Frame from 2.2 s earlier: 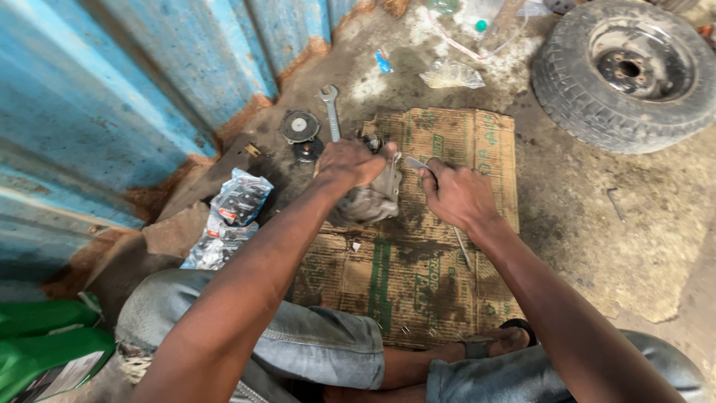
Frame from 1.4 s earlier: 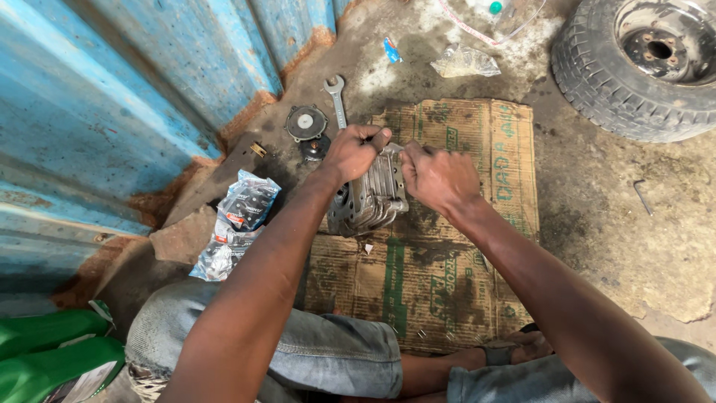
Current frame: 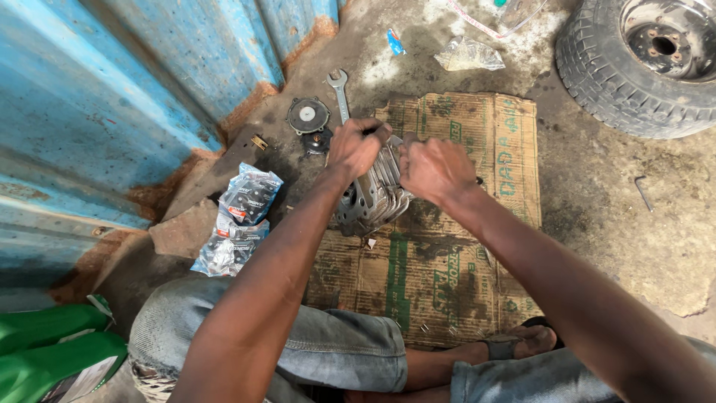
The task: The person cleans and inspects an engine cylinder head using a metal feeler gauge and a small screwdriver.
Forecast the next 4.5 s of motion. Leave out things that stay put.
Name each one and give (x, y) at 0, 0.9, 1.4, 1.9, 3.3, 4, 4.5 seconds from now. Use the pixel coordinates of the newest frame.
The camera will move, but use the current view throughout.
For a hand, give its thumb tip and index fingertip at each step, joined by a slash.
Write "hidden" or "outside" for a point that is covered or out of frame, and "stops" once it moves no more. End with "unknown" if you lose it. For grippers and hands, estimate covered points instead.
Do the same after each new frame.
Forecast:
flat metal blade (feeler gauge): (395, 141) (391, 145) (399, 148) (401, 145) (409, 147) (397, 147) hidden
left hand: (390, 131)/(384, 128) (386, 133)/(384, 130) (389, 136)/(389, 133) (398, 135)/(390, 131) (406, 139)/(388, 136) (398, 134)/(390, 137) (399, 133)/(393, 138)
right hand: (414, 160)/(422, 165) (415, 163)/(412, 152) (421, 162)/(418, 152) (418, 158)/(421, 153) (410, 153)/(410, 149) (402, 152)/(394, 135) (401, 153)/(421, 155)

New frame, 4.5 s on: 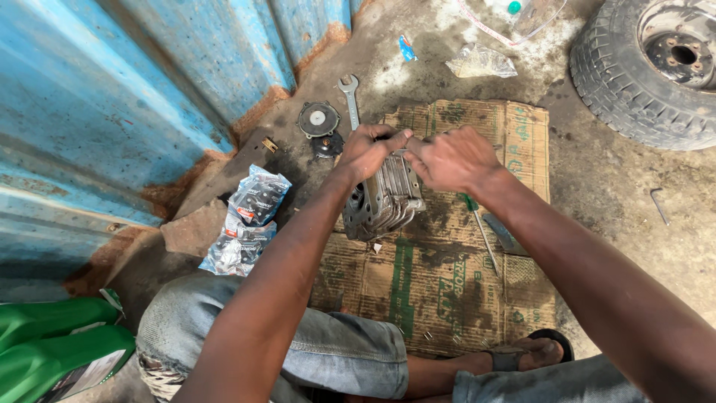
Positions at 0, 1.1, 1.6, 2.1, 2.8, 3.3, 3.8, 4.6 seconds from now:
finned metal engine cylinder head: (384, 197) (384, 198) (384, 197) (385, 198) (391, 195) (406, 193) (416, 190) (419, 191)
flat metal blade (feeler gauge): hidden hidden hidden (488, 119) (508, 147) (437, 151) (563, 180) (545, 174)
left hand: (410, 137)/(404, 141) (412, 131)/(403, 138) (407, 123)/(399, 134) (412, 129)/(397, 135) (408, 111)/(403, 143) (433, 120)/(434, 131) (477, 156)/(470, 159) (462, 155)/(463, 170)
right hand: (412, 157)/(432, 159) (447, 137)/(401, 134) (427, 129)/(396, 135) (448, 142)/(421, 152) (455, 166)/(428, 154) (460, 158)/(474, 164) (476, 194)/(507, 205) (505, 181)/(470, 185)

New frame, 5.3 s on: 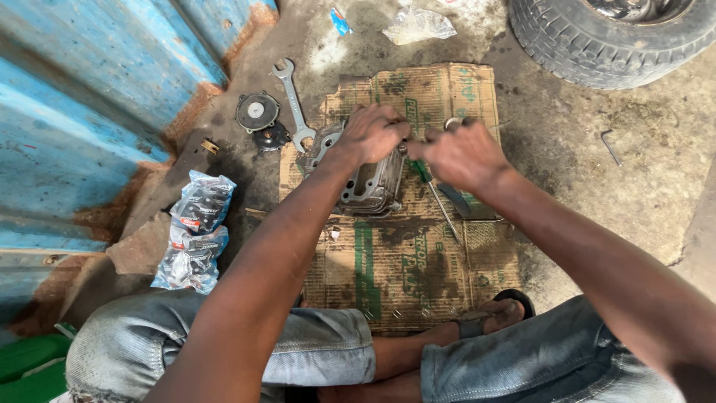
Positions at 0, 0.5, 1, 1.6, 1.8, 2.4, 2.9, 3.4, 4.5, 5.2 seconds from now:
flat metal blade (feeler gauge): (451, 144) (427, 147) (450, 214) (452, 199) (480, 214) (415, 178) (407, 175) (400, 165) (397, 185) (399, 159)
left hand: (402, 130)/(404, 144) (415, 127)/(421, 141) (416, 120)/(406, 140) (418, 123)/(405, 143) (416, 121)/(404, 132) (418, 124)/(406, 143) (392, 111)/(387, 122) (389, 116)/(379, 119) (395, 126)/(388, 132) (399, 130)/(398, 134)
right hand: (453, 145)/(424, 155) (433, 163)/(438, 136) (419, 169)/(418, 183) (422, 162)/(419, 175) (425, 177)/(427, 188) (435, 187)/(437, 186) (422, 189)/(433, 192) (410, 172)/(421, 175) (408, 187)/(422, 196) (425, 179)/(418, 181)

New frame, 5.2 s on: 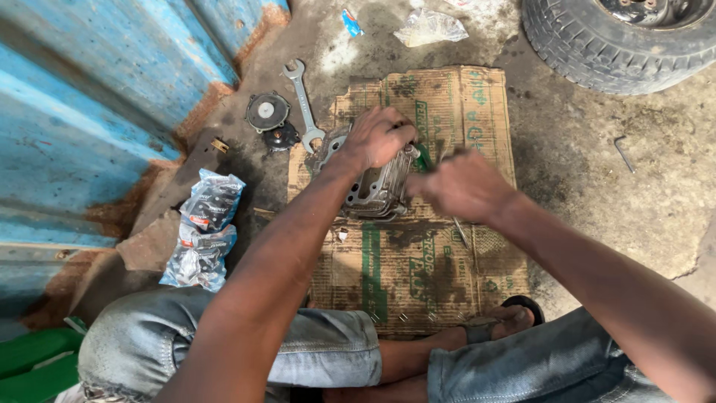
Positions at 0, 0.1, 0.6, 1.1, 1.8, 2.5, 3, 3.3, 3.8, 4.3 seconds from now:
finned metal engine cylinder head: (371, 177) (371, 177) (358, 173) (384, 182) (385, 177) (389, 162) stops
flat metal blade (feeler gauge): (411, 163) (411, 157) (414, 135) (471, 97) (410, 118) (389, 76) (378, 77) (370, 88) (374, 77) (372, 85)
left hand: (411, 134)/(409, 138) (407, 129)/(408, 130) (380, 146)/(376, 111) (365, 118)/(370, 116) (376, 184)/(380, 134) (392, 164)/(380, 103) (386, 162)/(382, 114) (384, 162)/(383, 121) (383, 163)/(373, 107) (381, 166)/(372, 120)
right hand: (436, 184)/(428, 186) (438, 166)/(420, 165) (420, 151)/(405, 140) (527, 68)/(430, 107) (384, 150)/(384, 144) (379, 112)/(377, 109) (385, 105)/(383, 110) (394, 115)/(383, 113) (385, 107)/(377, 112) (401, 115)/(377, 119)

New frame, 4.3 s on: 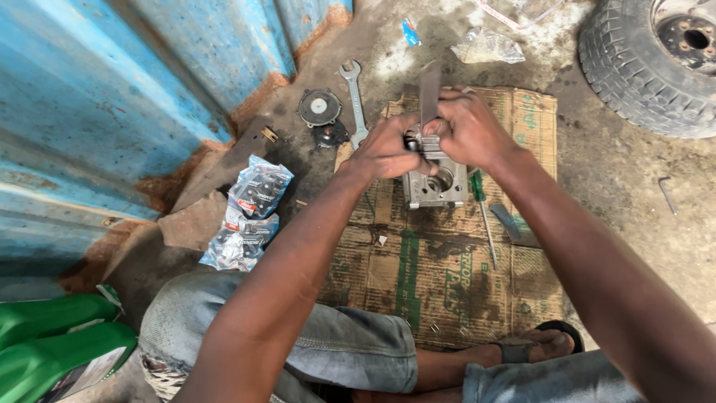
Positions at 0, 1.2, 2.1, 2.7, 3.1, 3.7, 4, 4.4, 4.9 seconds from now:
flat metal blade (feeler gauge): (430, 93) (434, 76) (438, 75) (442, 82) (428, 102) (462, 101) (453, 86) (443, 85) (433, 86)
left hand: (430, 174)/(424, 127) (429, 168)/(423, 115) (428, 169)/(418, 109) (421, 171)/(415, 113) (415, 172)/(419, 120) (417, 165)/(411, 110) (418, 167)/(414, 107) (418, 165)/(414, 110) (411, 165)/(415, 112)
right hand: (453, 126)/(429, 127) (424, 118)/(429, 114) (424, 122)/(428, 116) (431, 123)/(431, 120) (441, 131)/(434, 135) stops

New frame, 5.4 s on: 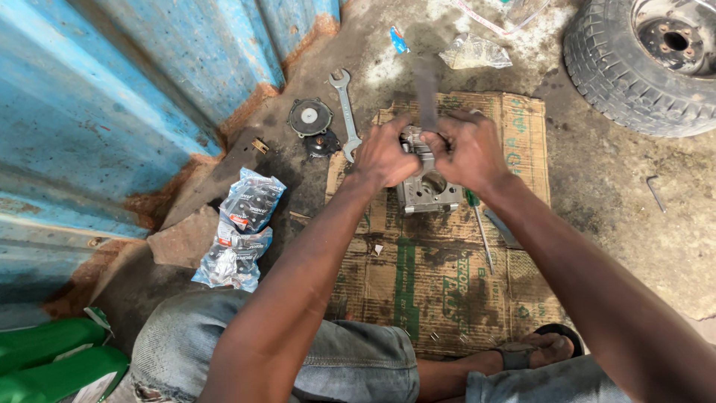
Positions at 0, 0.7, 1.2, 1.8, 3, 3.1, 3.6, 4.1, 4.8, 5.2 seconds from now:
flat metal blade (feeler gauge): (426, 95) (408, 110) (419, 112) (416, 119) (395, 132) (420, 123) (421, 121) (411, 122) (417, 118) (438, 104)
left hand: (404, 169)/(408, 118) (404, 169)/(407, 138) (400, 171)/(409, 122) (399, 173)/(406, 131) (412, 166)/(412, 143) (398, 177)/(404, 127) (408, 168)/(406, 125) (405, 173)/(406, 133) (403, 170)/(412, 121) (395, 175)/(401, 119)
right hand: (431, 134)/(428, 132) (436, 137)/(422, 138) (446, 137)/(427, 141) (447, 141)/(426, 142) (425, 145)/(425, 149) (432, 147)/(428, 148) (420, 149)/(422, 150) (436, 149)/(429, 157) (435, 143)/(423, 145) (432, 150)/(434, 148)

